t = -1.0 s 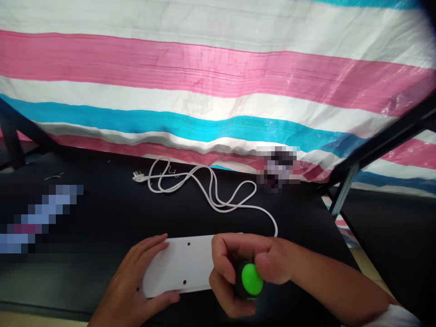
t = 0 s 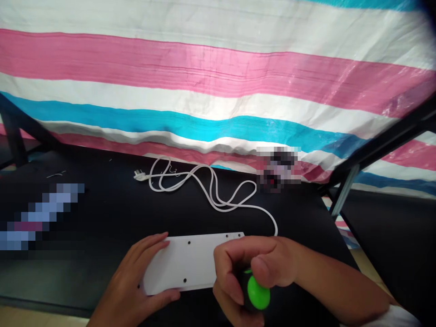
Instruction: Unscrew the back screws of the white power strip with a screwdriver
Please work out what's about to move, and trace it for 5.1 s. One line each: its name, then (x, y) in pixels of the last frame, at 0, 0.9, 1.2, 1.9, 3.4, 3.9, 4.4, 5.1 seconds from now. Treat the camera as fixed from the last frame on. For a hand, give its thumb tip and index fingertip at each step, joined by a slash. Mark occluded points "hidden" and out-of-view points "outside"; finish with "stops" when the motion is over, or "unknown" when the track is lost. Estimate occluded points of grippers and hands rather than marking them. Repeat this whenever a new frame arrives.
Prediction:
green and black screwdriver: (254, 289) (255, 284) (254, 284) (255, 285) (243, 295) (245, 295) (242, 286) (253, 286)
left hand: (176, 286)/(168, 243) (159, 275)/(159, 245) (180, 283)/(215, 298) (213, 289)/(226, 295) (144, 244)/(152, 242) (122, 248)/(121, 245) (129, 260)/(139, 252) (135, 254)/(146, 245)
right hand: (259, 272)/(246, 303) (261, 272)/(245, 299) (262, 275)/(240, 296) (261, 283)/(241, 300) (254, 299)/(231, 302) outside/(232, 302) (245, 313)/(233, 302) (254, 267)/outside

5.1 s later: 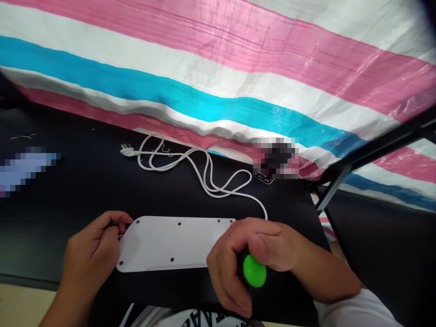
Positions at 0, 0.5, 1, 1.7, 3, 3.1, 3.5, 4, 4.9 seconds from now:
green and black screwdriver: (253, 268) (258, 268) (263, 254) (256, 257) (176, 219) (176, 217) (160, 213) (157, 204) (171, 204)
left hand: (116, 231)/(129, 223) (112, 228)/(128, 223) (116, 230)/(128, 225) (116, 230)/(128, 226) (122, 230)/(136, 229) stops
right hand: (259, 247)/(248, 311) (279, 267)/(250, 294) (311, 265)/(248, 261) (256, 237)/(247, 287) (194, 179)/(195, 230) (190, 176)/(195, 230) (160, 174)/(170, 214) (158, 185)/(161, 197) (122, 204)/(151, 206)

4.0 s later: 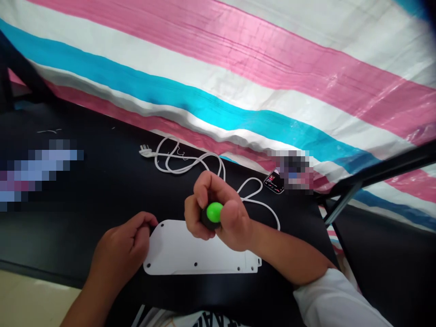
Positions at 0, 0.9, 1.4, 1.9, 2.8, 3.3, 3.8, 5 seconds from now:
green and black screwdriver: (212, 214) (214, 213) (217, 219) (219, 225) (224, 232) (228, 237) (232, 221) (233, 214)
right hand: (229, 200)/(203, 205) (185, 213)/(193, 212) (208, 217)/(200, 213) (177, 232)/(185, 242) (195, 269)/(187, 251) (196, 251)/(181, 209) (238, 211)/(198, 191) (197, 211)/(222, 197)

